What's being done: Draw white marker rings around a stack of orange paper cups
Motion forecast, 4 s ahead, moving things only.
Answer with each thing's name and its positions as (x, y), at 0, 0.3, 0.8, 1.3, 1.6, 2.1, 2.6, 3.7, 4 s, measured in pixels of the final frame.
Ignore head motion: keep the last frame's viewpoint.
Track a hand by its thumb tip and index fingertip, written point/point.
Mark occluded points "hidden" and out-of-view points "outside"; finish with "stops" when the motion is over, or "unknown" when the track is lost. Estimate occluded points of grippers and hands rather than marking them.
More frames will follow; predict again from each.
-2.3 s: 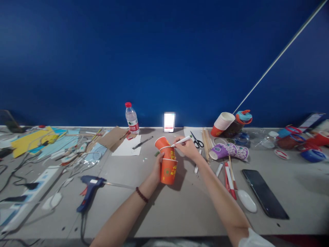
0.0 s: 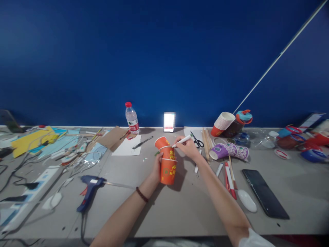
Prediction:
white marker pen: (182, 141) (182, 141) (183, 140) (182, 141) (181, 141) (180, 142) (183, 140) (181, 142) (184, 151)
right hand: (177, 145)/(175, 146) (177, 144)/(175, 146) (177, 143)/(176, 143) (176, 143)/(174, 144) (175, 145)/(174, 145) (175, 145)/(173, 146) (176, 143)/(175, 143) (174, 143)/(173, 143) (174, 151)/(175, 150)

